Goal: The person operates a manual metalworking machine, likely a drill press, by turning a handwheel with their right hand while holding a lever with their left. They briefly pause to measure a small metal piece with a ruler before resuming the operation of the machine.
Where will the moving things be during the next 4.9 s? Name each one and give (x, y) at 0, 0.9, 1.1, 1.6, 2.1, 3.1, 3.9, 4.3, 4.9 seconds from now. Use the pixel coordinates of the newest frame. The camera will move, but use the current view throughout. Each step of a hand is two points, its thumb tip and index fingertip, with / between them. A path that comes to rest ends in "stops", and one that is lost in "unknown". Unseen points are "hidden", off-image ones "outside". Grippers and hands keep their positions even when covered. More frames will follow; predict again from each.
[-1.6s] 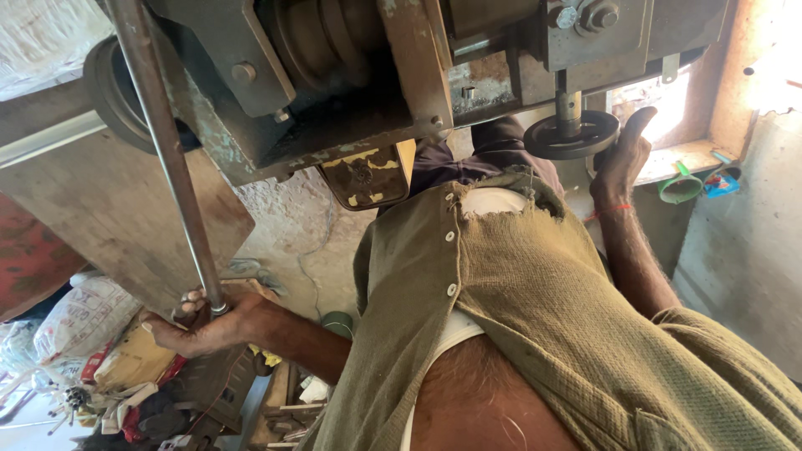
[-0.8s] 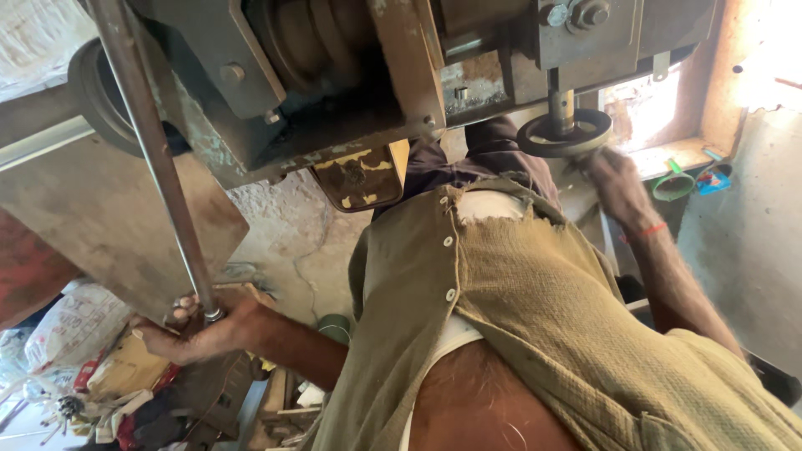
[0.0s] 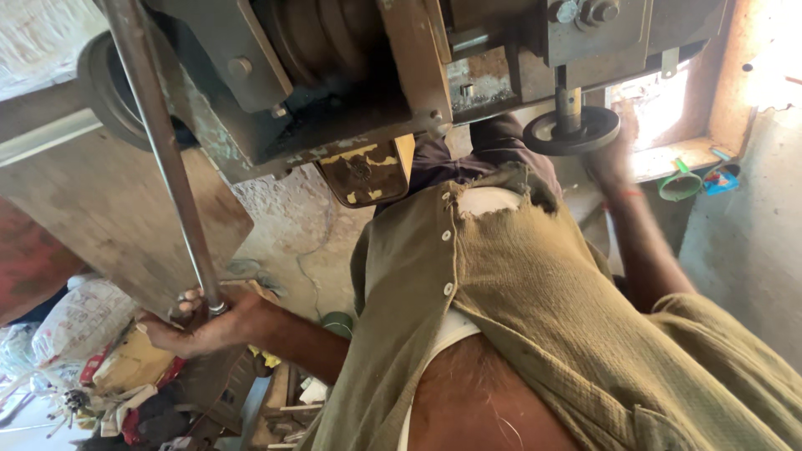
right hand: (571, 130)/(571, 122) (655, 109)/(600, 139) (652, 109)/(598, 137) (584, 133)/(575, 137) (558, 135)/(556, 126) (653, 112)/(593, 129) (546, 148)/(542, 159) (559, 168)/(555, 168) (575, 157)/(566, 153)

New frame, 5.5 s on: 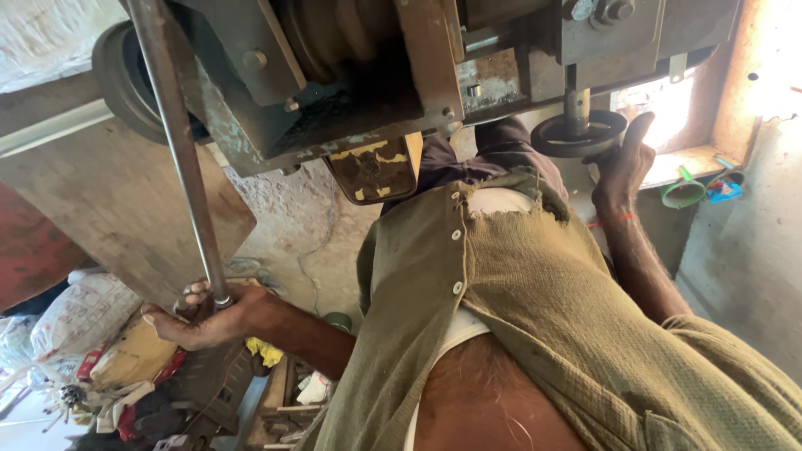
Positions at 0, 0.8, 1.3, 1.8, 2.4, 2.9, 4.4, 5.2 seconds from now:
left hand: (157, 330)/(146, 303) (158, 326)/(149, 304) (162, 324)/(142, 305) (157, 328)/(145, 305) (159, 329)/(146, 304) (160, 329)/(149, 304) (155, 327)/(148, 304) (178, 317)/(151, 312)
right hand: (654, 117)/(596, 127) (596, 141)/(578, 169) (562, 164)/(555, 167) (545, 153)/(544, 141) (614, 135)/(588, 138) (665, 110)/(601, 124) (577, 162)/(566, 163) (663, 115)/(603, 132)

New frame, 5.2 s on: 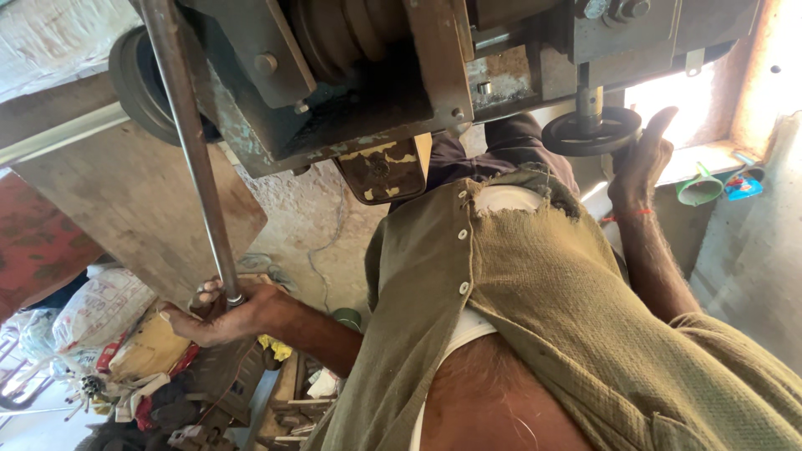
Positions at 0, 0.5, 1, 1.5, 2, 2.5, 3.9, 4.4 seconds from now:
left hand: (189, 312)/(163, 307) (171, 324)/(162, 301) (178, 320)/(156, 303) (174, 327)/(166, 301) (166, 324)/(161, 300) (173, 325)/(165, 297) (205, 309)/(175, 311) (171, 327)/(162, 303)
right hand: (679, 111)/(615, 129) (669, 109)/(614, 124) (603, 143)/(596, 142) (564, 139)/(573, 141) (563, 150)/(564, 152) (678, 117)/(617, 143) (576, 139)/(580, 131) (577, 140)/(580, 131)

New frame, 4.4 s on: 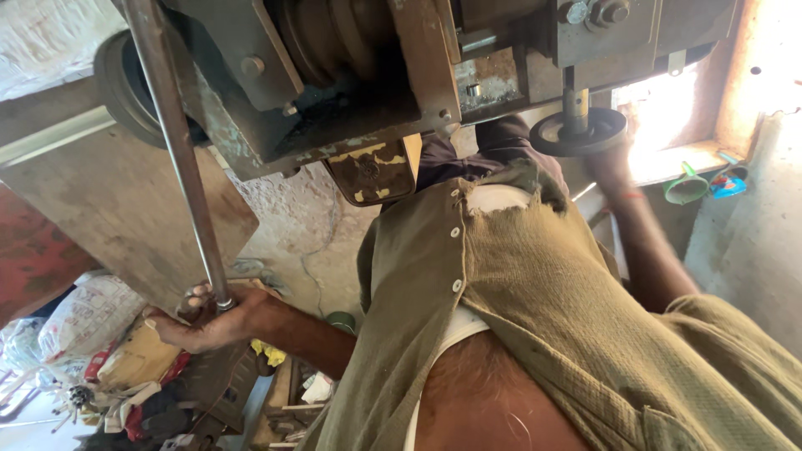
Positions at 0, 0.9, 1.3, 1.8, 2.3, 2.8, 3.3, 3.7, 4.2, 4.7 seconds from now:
left hand: (161, 332)/(152, 307) (162, 328)/(151, 302) (174, 325)/(151, 304) (191, 303)/(154, 319) (164, 328)/(152, 311) (163, 329)/(153, 305) (191, 324)/(152, 317) (166, 328)/(151, 310) (194, 304)/(158, 321) (166, 332)/(152, 309)
right hand: (567, 141)/(570, 133) (664, 112)/(603, 130) (593, 145)/(576, 164) (562, 161)/(552, 154) (551, 155)/(545, 145) (596, 143)/(580, 151) (669, 110)/(605, 134) (644, 115)/(605, 153) (602, 153)/(585, 159) (542, 140)/(533, 132)

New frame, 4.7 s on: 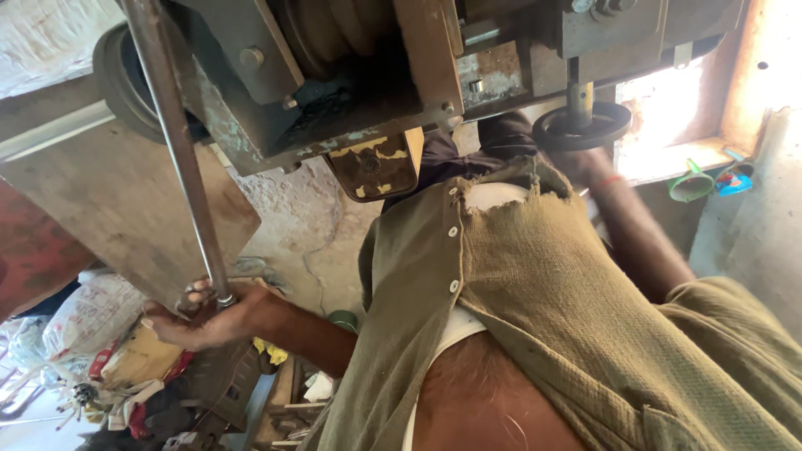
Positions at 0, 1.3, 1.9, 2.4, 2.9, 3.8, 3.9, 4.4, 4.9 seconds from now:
right hand: (541, 138)/(533, 129) (665, 104)/(603, 132) (581, 161)/(570, 164) (537, 151)/(537, 140) (575, 152)/(572, 167) (670, 106)/(605, 133) (630, 124)/(589, 149) (582, 161)/(570, 165) (543, 146)/(536, 138)

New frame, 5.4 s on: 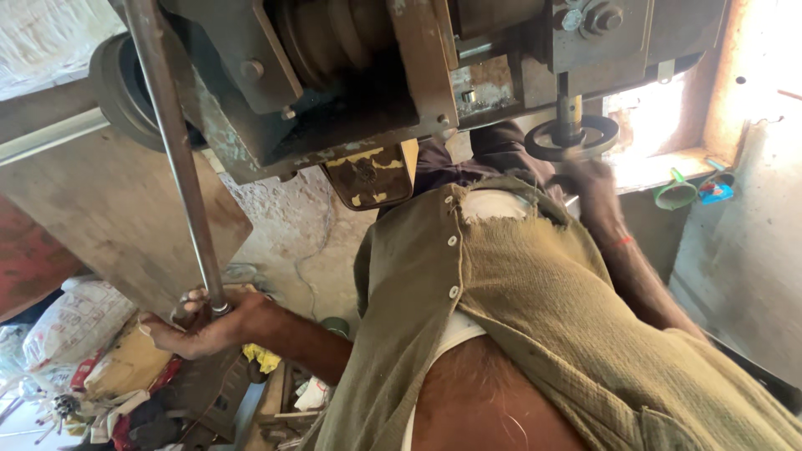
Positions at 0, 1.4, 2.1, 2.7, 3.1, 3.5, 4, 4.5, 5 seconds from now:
right hand: (572, 155)/(562, 164) (578, 169)/(566, 169) (584, 153)/(574, 153) (644, 120)/(589, 131) (652, 116)/(598, 145) (588, 143)/(561, 153) (540, 166)/(535, 164) (566, 161)/(560, 151) (611, 131)/(578, 146)

